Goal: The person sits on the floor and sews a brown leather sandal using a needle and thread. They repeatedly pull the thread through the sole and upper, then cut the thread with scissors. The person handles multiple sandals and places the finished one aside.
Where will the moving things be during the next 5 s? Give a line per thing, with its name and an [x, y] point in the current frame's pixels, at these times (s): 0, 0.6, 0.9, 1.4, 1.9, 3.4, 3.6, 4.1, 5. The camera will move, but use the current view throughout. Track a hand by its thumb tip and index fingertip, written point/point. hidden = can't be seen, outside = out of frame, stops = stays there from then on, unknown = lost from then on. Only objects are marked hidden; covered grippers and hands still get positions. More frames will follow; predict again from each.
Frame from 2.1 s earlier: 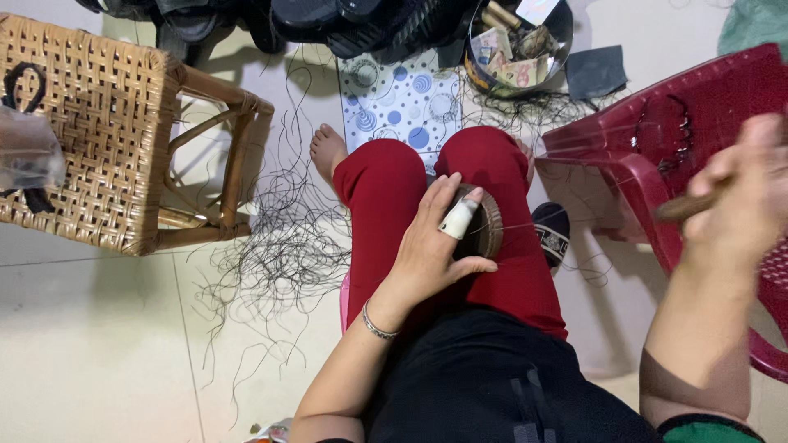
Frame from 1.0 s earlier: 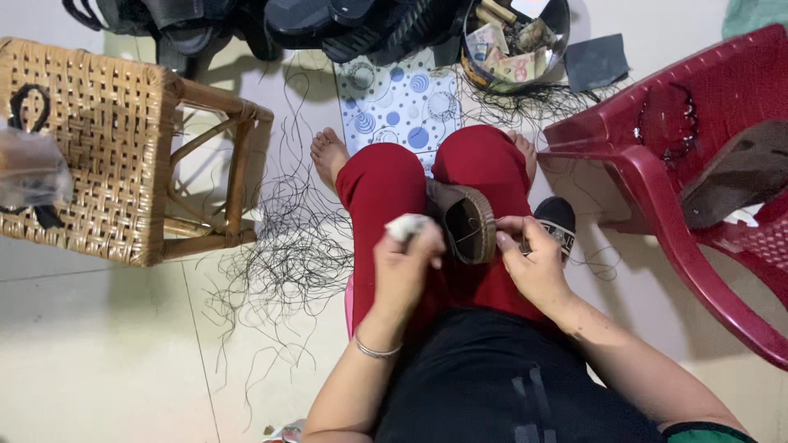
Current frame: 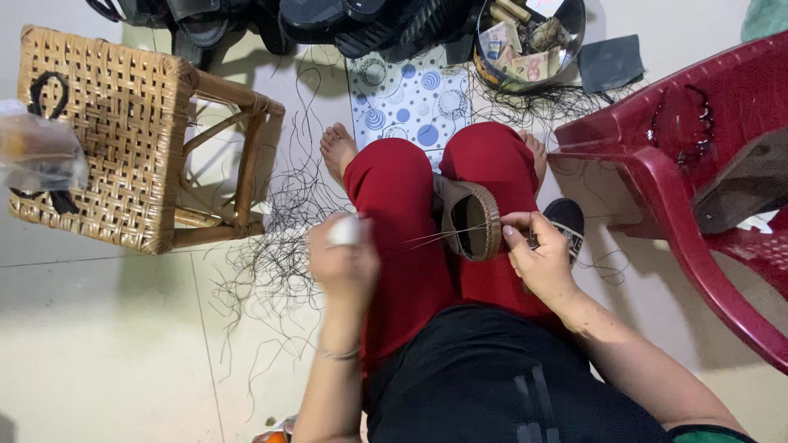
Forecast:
thin sewing thread: [425, 240] [494, 224] [484, 222] [466, 219] [455, 237] [487, 249] [478, 228] [462, 231] hidden
left hand: [355, 224]/[349, 224] [487, 240]/[483, 237] [475, 231]/[469, 237] [434, 209]/[422, 220] [476, 309]/[461, 312] [494, 260]/[463, 204] [486, 258]/[447, 200] [436, 253]/[428, 250] [481, 234]/[475, 230]
right hand: [509, 229]/[503, 222] [511, 229]/[505, 221] [511, 227]/[505, 219] [504, 223]/[500, 220] [506, 222]/[502, 219] [507, 280]/[491, 287] [601, 262]/[578, 236] [503, 223]/[523, 190] [502, 222]/[496, 214]

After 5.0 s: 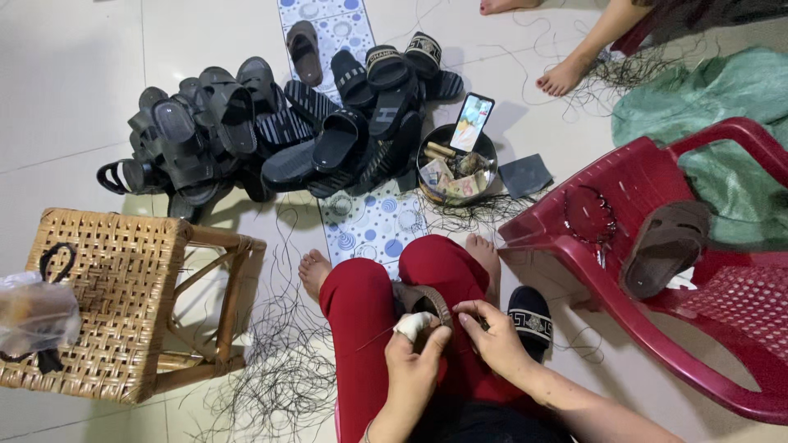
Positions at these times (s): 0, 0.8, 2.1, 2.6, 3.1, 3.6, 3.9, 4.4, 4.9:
brown leather sandal: [426, 308] [422, 320] [422, 320] [422, 320] [433, 319] [444, 318] [457, 323] [449, 319] [434, 321]
wooden-handled sewing awl: [481, 325] [483, 323] [487, 323] hidden hidden hidden [596, 323] hidden hidden
thin sewing thread: hidden [388, 345] [400, 329] [397, 344] [438, 356] [447, 368] [508, 308] hidden hidden
left hand: [441, 331]/[436, 328] [209, 431]/[207, 433] [380, 327]/[376, 328] [448, 420]/[441, 421] [453, 365]/[428, 300] [470, 353]/[443, 279] [480, 346]/[442, 277] [474, 348]/[429, 279] [440, 325]/[426, 321]
right hand: [463, 318]/[456, 311] [464, 315]/[457, 313] [467, 316]/[459, 312] [452, 356]/[451, 337] [451, 356]/[444, 361] [431, 427]/[433, 431] [636, 268]/[621, 292] [481, 261]/[479, 253] [495, 296]/[492, 283]

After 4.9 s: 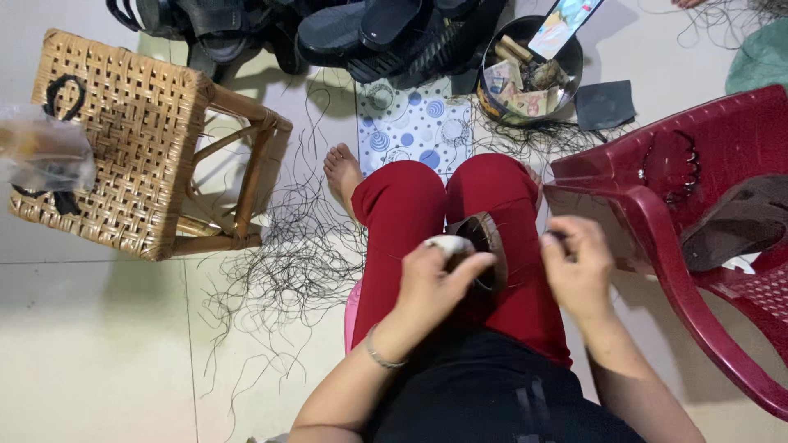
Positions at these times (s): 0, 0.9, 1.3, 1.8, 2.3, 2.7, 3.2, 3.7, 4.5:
wooden-handled sewing awl: hidden [525, 298] [523, 292] [523, 292] [522, 290] [536, 259] [571, 254] [613, 248] [553, 262]
thin sewing thread: hidden [479, 259] [420, 259] [472, 250] [452, 244] [442, 249] [477, 259] [534, 247] [411, 252]
left hand: [487, 254]/[470, 246] [445, 247]/[446, 243] [165, 302]/[177, 321] [461, 237]/[456, 228] [435, 233]/[429, 244] [404, 258]/[396, 272] [505, 291]/[467, 205] [482, 277]/[454, 215] [496, 255]/[487, 251]
right hand: [550, 235]/[553, 221] [505, 269]/[496, 259] [500, 262]/[492, 258] [504, 261]/[496, 253] [500, 261]/[491, 252] [509, 252]/[502, 239] [506, 236]/[498, 231] [632, 188]/[644, 174] [534, 252]/[530, 236]

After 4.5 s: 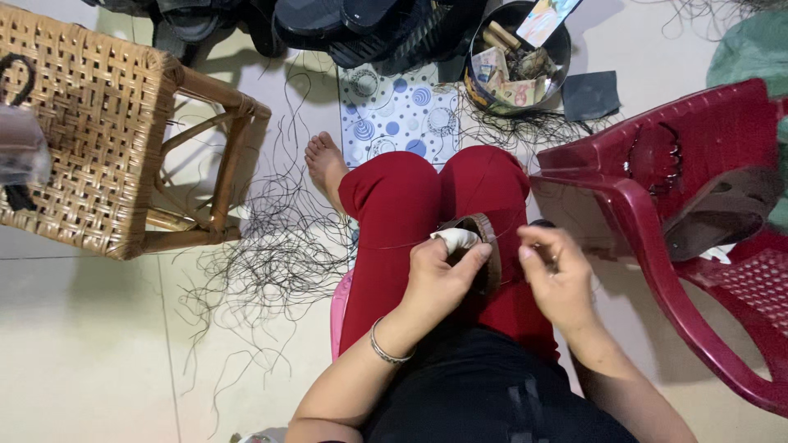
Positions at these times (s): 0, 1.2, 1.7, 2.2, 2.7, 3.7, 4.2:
wooden-handled sewing awl: [545, 256] [523, 276] [525, 277] hidden hidden [516, 271] [516, 267]
thin sewing thread: [400, 246] [409, 257] [452, 251] [453, 261] [469, 255] [404, 247] [478, 257]
left hand: [488, 250]/[479, 246] [277, 248]/[270, 251] [419, 259]/[419, 269] [435, 321]/[422, 302] [333, 254]/[312, 232] [474, 257]/[471, 257] [465, 263]/[462, 258]
right hand: [526, 246]/[522, 230] [504, 248]/[497, 239] [506, 246]/[499, 237] [477, 260]/[472, 251] [583, 169]/[596, 161] [493, 264]/[491, 249] [492, 253]/[489, 242]

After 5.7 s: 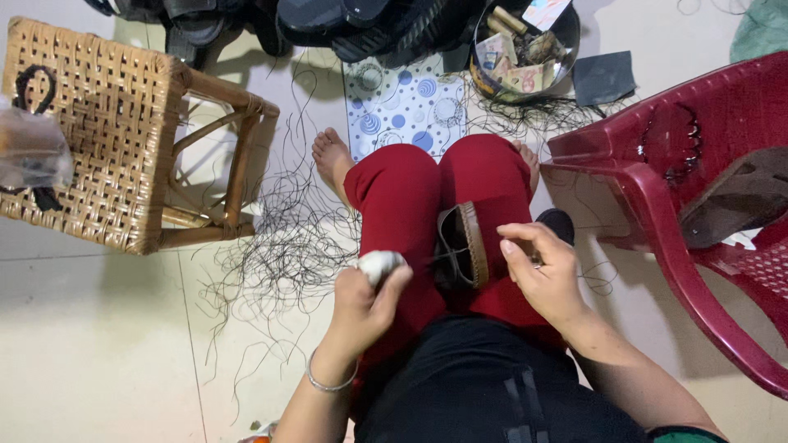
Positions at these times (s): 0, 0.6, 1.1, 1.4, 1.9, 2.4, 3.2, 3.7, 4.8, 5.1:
wooden-handled sewing awl: [532, 253] [638, 233] [721, 218] [642, 235] [525, 260] [521, 249] [526, 267] [526, 266] [650, 236] [699, 225]
thin sewing thread: [448, 253] [465, 270] [490, 249] [461, 243] [417, 236] [480, 247] [398, 242] [444, 244] [476, 250] [487, 252]
left hand: [411, 268]/[408, 275] [495, 283]/[471, 209] [365, 239]/[351, 219] [439, 269]/[438, 264] [485, 249]/[475, 247] [469, 256]/[460, 261] [240, 266]/[234, 260] [427, 236]/[415, 251] [464, 278]/[463, 223] [346, 241]/[335, 231]
right hand: [505, 240]/[497, 230] [488, 300]/[492, 303] outside/[787, 150] [476, 254]/[497, 247] [504, 251]/[500, 236] [502, 234]/[498, 223] [506, 232]/[498, 225] [510, 230]/[502, 222] [469, 292]/[468, 298] [744, 164]/[746, 173]

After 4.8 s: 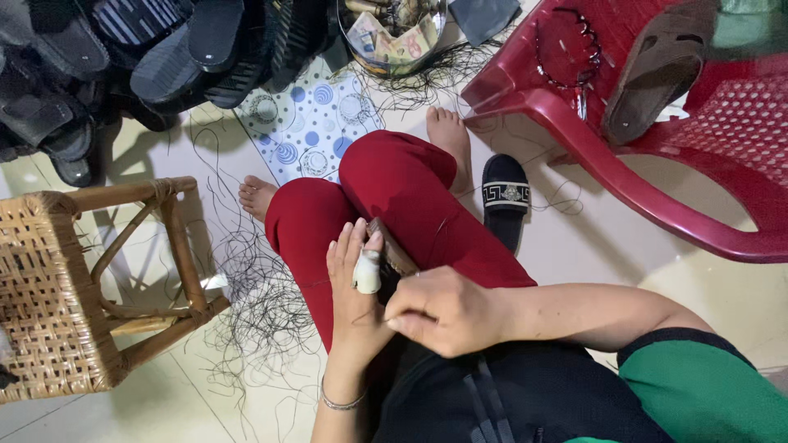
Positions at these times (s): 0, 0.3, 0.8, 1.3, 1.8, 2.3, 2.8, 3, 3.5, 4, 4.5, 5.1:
brown leather sandal: [393, 256] [389, 255] [389, 255] [389, 255] [381, 252] [370, 267] [370, 267] [370, 267] [370, 267] [370, 267] [394, 257] [387, 256]
wooden-handled sewing awl: [556, 172] [591, 145] [540, 179] [501, 204] [478, 208] [470, 217] [489, 202] [474, 210] [477, 214] [463, 263] [448, 315] hidden
thin sewing thread: [400, 257] [407, 257] [380, 269] [386, 270] [327, 275] [377, 268] [351, 299] [355, 293] [374, 273] [350, 297] [393, 292] [374, 269]
left hand: [404, 286]/[379, 235] [279, 298]/[265, 293] [369, 287]/[363, 286] [339, 292]/[350, 295] [415, 269]/[396, 258] [378, 274]/[367, 264] [149, 406]/[149, 423] [210, 344]/[188, 361] [357, 291]/[361, 298] [346, 422]/[341, 385] [418, 284]/[377, 249] [329, 302]/[318, 306]
right hand: [393, 313]/[396, 318] [604, 70]/[612, 77] [451, 187]/[448, 185] [476, 195]/[472, 184] [442, 196]/[442, 194] [439, 207]/[436, 204] [462, 194]/[457, 190] [444, 200]/[440, 198] [449, 203]/[442, 201] [401, 293]/[394, 283] [417, 321]/[417, 320] [416, 257]/[425, 231]

